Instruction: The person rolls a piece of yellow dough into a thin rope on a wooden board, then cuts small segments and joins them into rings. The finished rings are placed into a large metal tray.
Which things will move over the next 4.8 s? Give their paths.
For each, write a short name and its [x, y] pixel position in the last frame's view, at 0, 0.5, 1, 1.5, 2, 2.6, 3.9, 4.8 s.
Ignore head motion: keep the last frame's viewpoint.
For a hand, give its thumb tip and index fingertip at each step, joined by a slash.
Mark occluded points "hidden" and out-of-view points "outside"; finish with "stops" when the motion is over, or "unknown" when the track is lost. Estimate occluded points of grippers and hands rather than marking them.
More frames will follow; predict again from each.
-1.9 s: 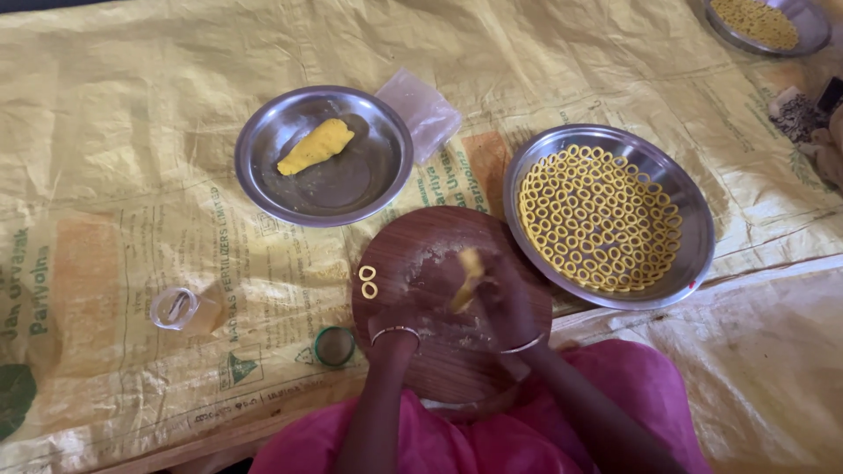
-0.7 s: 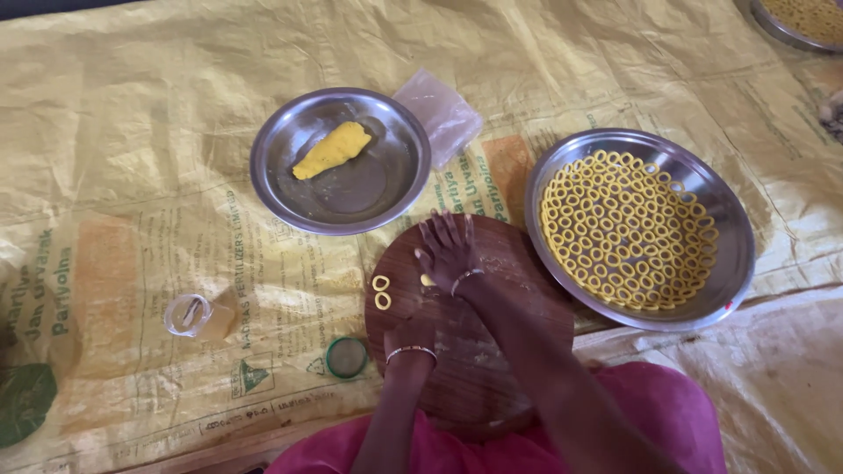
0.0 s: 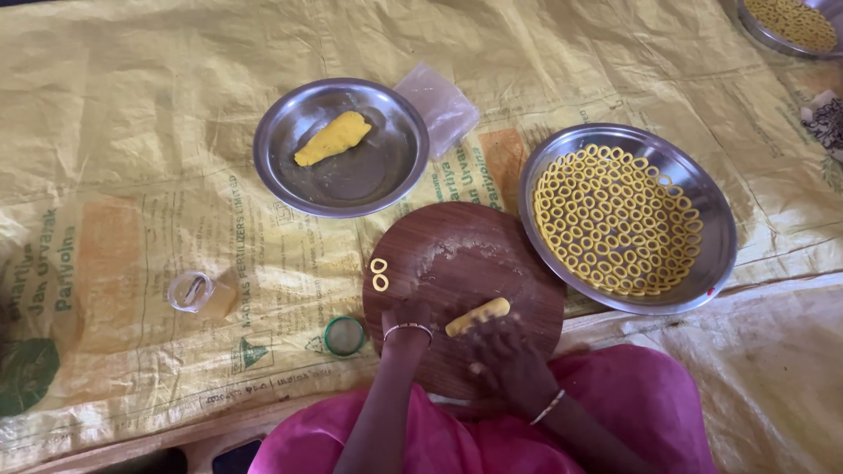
rolled piece of yellow dough: [477, 316] [463, 261] [466, 294] [465, 278] [454, 270] [464, 280] [463, 275] [466, 286]
left hand: [426, 317]/[422, 317] [420, 311]/[417, 308] [420, 317]/[420, 315] [420, 319]/[418, 310] [406, 287]/[405, 276] [410, 271]/[408, 260] stops
right hand: [475, 368]/[470, 330] [415, 257]/[415, 226] [446, 333]/[440, 296] [424, 316]/[421, 280] [414, 298]/[411, 267] [422, 320]/[419, 292] [414, 304]/[412, 273] [420, 331]/[419, 297]

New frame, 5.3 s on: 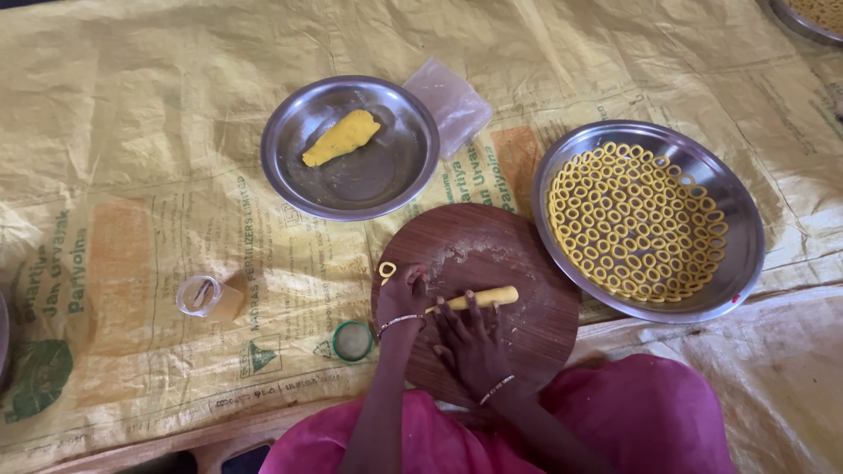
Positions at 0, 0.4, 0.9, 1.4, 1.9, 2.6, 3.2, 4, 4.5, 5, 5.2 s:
rolled piece of yellow dough: [479, 299] [478, 286] [479, 281] [482, 300] [484, 299] [488, 286] [491, 299] [491, 279] [495, 285] [497, 287] [494, 275]
right hand: [433, 343]/[434, 305] [430, 319]/[433, 287] [431, 311]/[435, 278] [440, 338]/[441, 299] [438, 340]/[442, 302] [440, 314]/[444, 281] [459, 331]/[461, 294] [442, 305]/[448, 271] [448, 320]/[453, 283] [454, 326]/[458, 287] [450, 301]/[454, 266]

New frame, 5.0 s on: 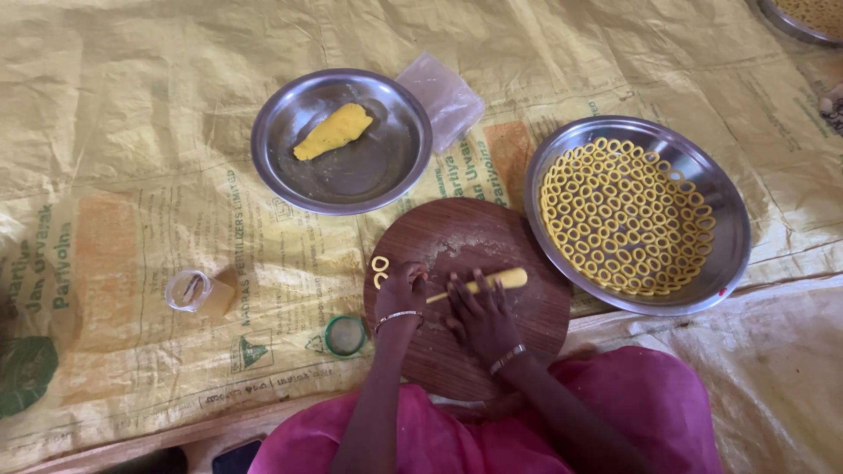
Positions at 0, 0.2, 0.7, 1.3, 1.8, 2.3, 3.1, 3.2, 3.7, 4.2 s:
rolled piece of yellow dough: [490, 282] [487, 269] [489, 268] [492, 269] [493, 269] [493, 269] [502, 284] [501, 289] [499, 269] [503, 270]
left hand: [423, 276]/[422, 268] [422, 277]/[420, 268] [420, 278]/[420, 268] [421, 279]/[422, 269] [421, 279]/[422, 269] [423, 281]/[422, 270] [422, 281]/[422, 271] [423, 281]/[422, 270] [429, 302]/[426, 279] [446, 292]/[441, 291]
right hand: [448, 321]/[452, 283] [444, 296]/[447, 262] [445, 293]/[449, 259] [448, 296]/[454, 261] [447, 290]/[453, 254] [449, 288]/[454, 254] [462, 325]/[468, 285] [463, 329]/[469, 290] [495, 280]/[485, 259] [464, 311]/[461, 299]

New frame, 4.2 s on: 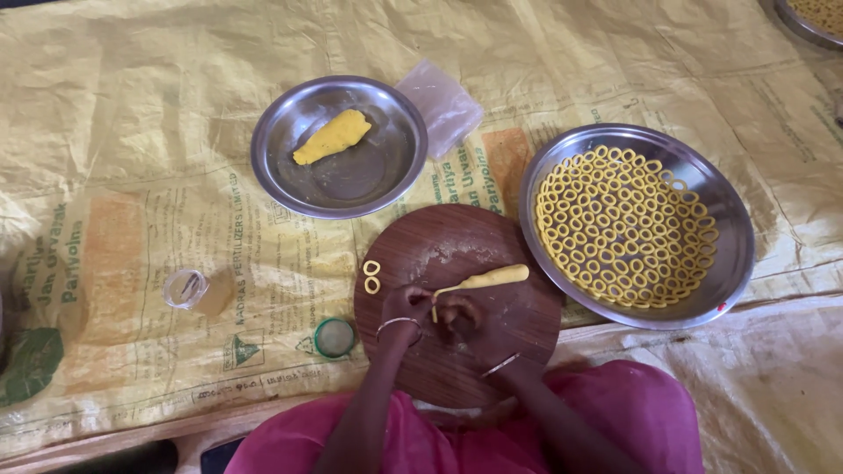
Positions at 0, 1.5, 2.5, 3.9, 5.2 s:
left hand: [435, 298]/[430, 296] [442, 294]/[443, 292] [439, 298]/[433, 283] [442, 288]/[441, 287] [437, 283]/[440, 281]
right hand: [450, 317]/[447, 305] [461, 301]/[455, 289] [457, 303]/[446, 289] [451, 290]/[447, 280] [460, 281]/[451, 275]

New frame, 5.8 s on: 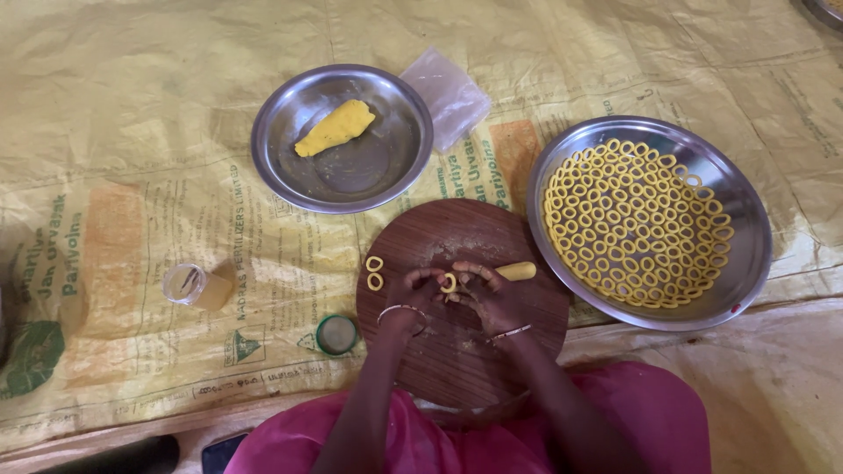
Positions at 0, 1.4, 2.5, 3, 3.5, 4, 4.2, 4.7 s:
small yellow dough ring: [448, 282] [449, 275] [449, 275] [450, 274] [443, 264] [378, 250] stops
left hand: [443, 277]/[442, 270] [437, 270]/[439, 259] [442, 277]/[442, 260] [444, 275]/[442, 260] [439, 272]/[431, 254] [355, 254]/[346, 242] stops
right hand: [465, 277]/[458, 268] [464, 275]/[457, 276] [468, 274]/[460, 273] [466, 275]/[458, 274] [457, 267]/[456, 263] [391, 245]/[392, 240] [394, 244]/[395, 244] [411, 243]/[403, 240]

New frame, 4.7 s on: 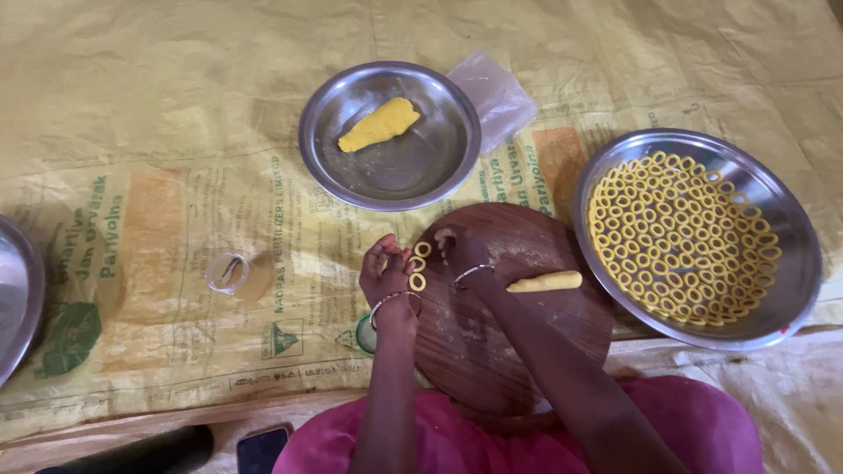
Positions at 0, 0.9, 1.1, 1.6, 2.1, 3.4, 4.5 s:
rolled piece of yellow dough: [544, 282] [544, 282] [544, 282] [539, 283] [529, 292] [541, 291] [545, 282]
large metal tray of dough rings: [698, 238] [718, 224] [733, 225] stops
left hand: [398, 252]/[392, 239] [436, 266]/[436, 261] [473, 279]/[467, 272] [484, 291]/[481, 289] [466, 291]/[467, 287] [458, 285]/[463, 269] [461, 281]/[463, 269]
right hand: [448, 243]/[439, 240] [642, 283]/[647, 272] [619, 279]/[624, 261] [553, 293]/[543, 264] [530, 303]/[535, 268] [487, 323]/[496, 283] [490, 309]/[501, 270]

